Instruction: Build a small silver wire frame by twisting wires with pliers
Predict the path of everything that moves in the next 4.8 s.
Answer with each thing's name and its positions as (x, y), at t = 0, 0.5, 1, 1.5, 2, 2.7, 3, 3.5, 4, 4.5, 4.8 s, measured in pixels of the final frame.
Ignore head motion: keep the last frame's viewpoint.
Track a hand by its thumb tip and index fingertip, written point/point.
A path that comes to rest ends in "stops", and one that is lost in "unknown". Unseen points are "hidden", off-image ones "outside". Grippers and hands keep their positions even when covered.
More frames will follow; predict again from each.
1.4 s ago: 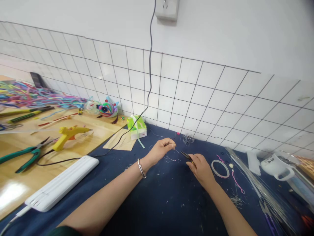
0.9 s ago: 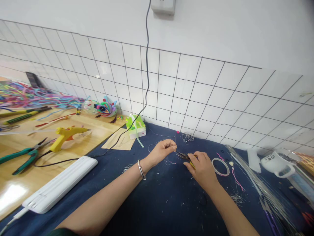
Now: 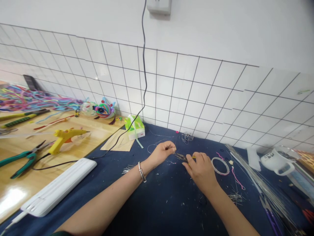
yellow-handled needle-nose pliers: (185, 159) (185, 159) (185, 159) (185, 159) (184, 160) (184, 160) (184, 160) (186, 159) (182, 165) stops
silver wire frame: (172, 156) (172, 156) (172, 156) (172, 157) (172, 158) (172, 159) (172, 159) (170, 161) (162, 173) (160, 174) (160, 176)
left hand: (176, 149)/(175, 151) (176, 149)/(176, 152) (175, 149)/(174, 152) (175, 149)/(174, 153) (175, 150)/(175, 153) (175, 151)/(175, 153) (175, 151)/(174, 153) (173, 151)/(173, 154) (165, 162)/(165, 162) (164, 163)/(164, 165) (164, 163)/(164, 165)
right hand: (187, 163)/(187, 156) (187, 164)/(187, 157) (187, 164)/(187, 156) (187, 164)/(187, 157) (187, 164)/(186, 157) (186, 164)/(186, 157) (187, 164)/(186, 157) (187, 161)/(188, 158) (182, 168)/(184, 165) (170, 174)/(168, 173) (170, 175)/(167, 178)

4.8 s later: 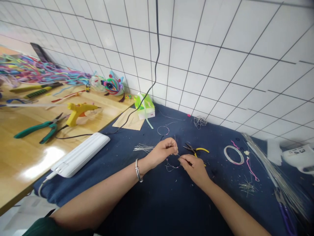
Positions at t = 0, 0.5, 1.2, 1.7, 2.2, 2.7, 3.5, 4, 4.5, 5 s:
yellow-handled needle-nose pliers: (194, 150) (194, 150) (197, 148) (184, 155) (185, 156) (185, 155) (184, 155) stops
silver wire frame: (173, 159) (172, 158) (169, 151) stops
left hand: (178, 148)/(177, 150) (175, 147)/(176, 148) (169, 140)/(170, 142) (171, 142)/(171, 143) (172, 142)/(172, 144) (172, 144)/(173, 146) stops
right hand: (183, 159)/(179, 161) (183, 160)/(180, 160) (198, 152)/(200, 151) (186, 161)/(187, 152) (187, 161)/(188, 152) (186, 160)/(187, 151) (186, 160)/(187, 153) (185, 161)/(186, 152) stops

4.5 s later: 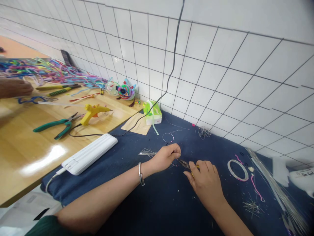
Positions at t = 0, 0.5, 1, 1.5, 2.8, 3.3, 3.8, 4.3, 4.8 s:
right hand: (189, 172)/(190, 163) (189, 171)/(190, 165) (190, 171)/(191, 165) (190, 170)/(190, 165) (190, 171)/(192, 171) (190, 171)/(192, 168) (189, 172)/(191, 167) (189, 172)/(191, 172) (191, 172)/(190, 166)

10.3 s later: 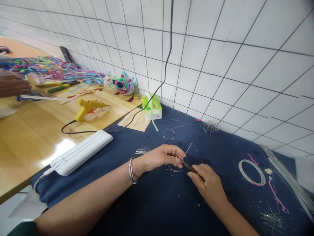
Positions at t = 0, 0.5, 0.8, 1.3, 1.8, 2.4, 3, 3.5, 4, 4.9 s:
yellow-handled needle-nose pliers: (192, 168) (192, 168) (192, 170) (191, 170) (192, 170) (192, 169) (190, 172) (191, 170) (203, 161) (208, 163)
silver wire frame: (179, 162) (179, 161) (179, 163) (180, 164) (179, 163) (179, 162) (178, 163) (179, 162) (183, 169) (187, 172)
left hand: (182, 163)/(186, 159) (181, 161)/(183, 161) (182, 160)/(185, 161) (182, 158)/(184, 161) (182, 157)/(182, 160) (181, 157)/(182, 159) (182, 160)/(182, 163) (182, 157)/(182, 159) (185, 166)/(186, 168) (189, 170)/(189, 173)
right hand: (191, 173)/(190, 169) (192, 172)/(190, 171) (193, 172)/(190, 176) (191, 174)/(189, 173) (192, 175)/(193, 167) (192, 174)/(192, 168) (190, 177)/(190, 176) (191, 175)/(192, 173) (200, 167)/(198, 162) (204, 167)/(202, 162)

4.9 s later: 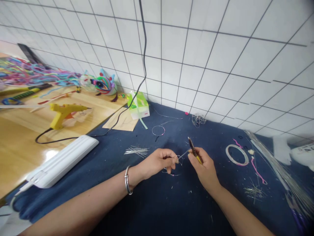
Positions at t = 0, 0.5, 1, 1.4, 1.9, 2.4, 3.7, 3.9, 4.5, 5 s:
yellow-handled needle-nose pliers: (195, 152) (186, 158) (186, 156) (185, 157) (186, 156) (192, 151) (194, 152) (194, 154) (192, 169) (191, 171)
silver wire frame: (176, 163) (171, 154) (172, 154) (171, 153) (171, 154) (175, 169) (178, 166) (175, 164) (175, 170) (174, 174)
left hand: (177, 161)/(178, 163) (173, 150)/(172, 154) (173, 150)/(172, 155) (171, 148)/(172, 152) (171, 149)/(172, 153) (177, 165)/(178, 167) (179, 166)/(179, 167) (177, 161)/(177, 162) (176, 166)/(176, 167) (176, 170)/(176, 170)
right hand: (191, 156)/(190, 152) (186, 162)/(187, 153) (187, 161)/(188, 152) (186, 162)/(187, 153) (188, 161)/(187, 152) (187, 158)/(186, 154) (192, 155)/(189, 155) (190, 159)/(189, 156) (192, 171)/(189, 168) (192, 173)/(189, 168)

